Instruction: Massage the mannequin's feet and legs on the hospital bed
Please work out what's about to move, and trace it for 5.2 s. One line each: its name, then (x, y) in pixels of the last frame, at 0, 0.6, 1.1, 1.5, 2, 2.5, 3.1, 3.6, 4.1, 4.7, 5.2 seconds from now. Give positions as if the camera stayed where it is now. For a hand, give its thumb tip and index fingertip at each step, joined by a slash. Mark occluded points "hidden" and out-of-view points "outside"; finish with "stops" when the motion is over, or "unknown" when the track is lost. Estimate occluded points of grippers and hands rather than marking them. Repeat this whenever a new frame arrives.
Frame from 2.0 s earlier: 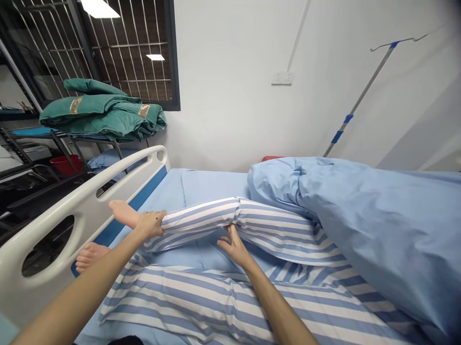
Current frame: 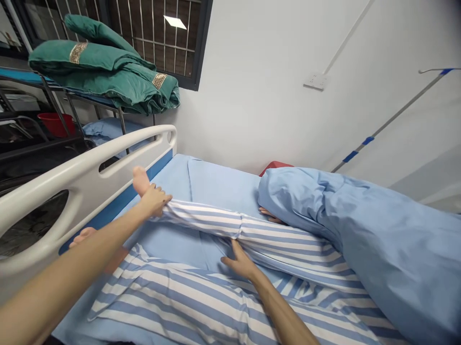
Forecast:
mannequin leg in striped pajamas: (234, 309) (234, 309) (234, 309) (234, 309) (234, 309) (234, 309) (234, 309) (255, 315) (268, 303) (324, 281) (302, 296)
left hand: (163, 212)/(169, 201) (161, 221)/(167, 209) (160, 221)/(167, 209) (160, 221)/(167, 209) (158, 220)/(167, 208) (159, 215)/(169, 207) (133, 284)/(153, 268) (134, 263)/(155, 251) (141, 285)/(158, 269) (222, 327)/(223, 301) (173, 310)/(186, 282)
right hand: (225, 258)/(228, 232) (229, 253)/(223, 243) (219, 220)/(216, 215) (216, 213)/(213, 215) (201, 210)/(200, 208) (221, 232)/(225, 218) (222, 276)/(217, 256) outside outside outside outside

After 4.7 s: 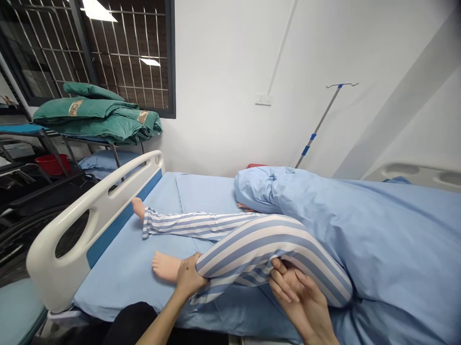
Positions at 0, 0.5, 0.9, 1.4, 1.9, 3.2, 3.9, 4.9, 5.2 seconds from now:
mannequin leg in striped pajamas: (270, 240) (255, 250) (238, 277) (242, 266) (255, 247) (248, 263) (264, 248) (232, 277) (231, 279)
left hand: (204, 279)/(205, 264) (170, 267)/(177, 252) (133, 261)/(149, 248) (144, 272)/(158, 255) (184, 274)/(187, 256) (149, 262)/(162, 245) (192, 279)/(193, 260) (136, 263)/(147, 249) (139, 268)/(148, 255)
right hand: (294, 270)/(282, 265) (282, 281)/(274, 280) unknown

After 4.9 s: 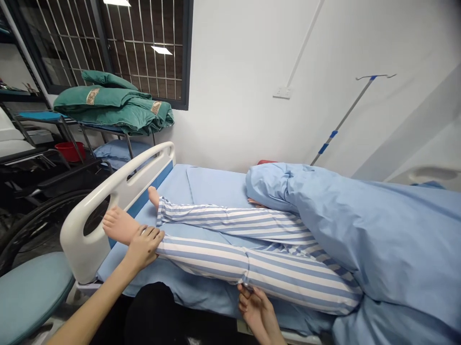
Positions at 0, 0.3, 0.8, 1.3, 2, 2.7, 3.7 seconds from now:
mannequin leg in striped pajamas: (245, 267) (243, 268) (239, 267) (237, 270) (231, 272) (220, 275) (220, 275)
left hand: (154, 246)/(164, 235) (156, 251)/(164, 240) (151, 247)/(164, 238) (150, 253)/(163, 243) (151, 257)/(164, 244) (140, 265)/(139, 268) (150, 259)/(152, 250)
right hand: (252, 286)/(247, 288) (252, 286)/(245, 287) (245, 285)/(240, 286) (245, 288)/(242, 290) (239, 294)/(237, 297) (148, 269)/(145, 252) (149, 228)/(151, 216)

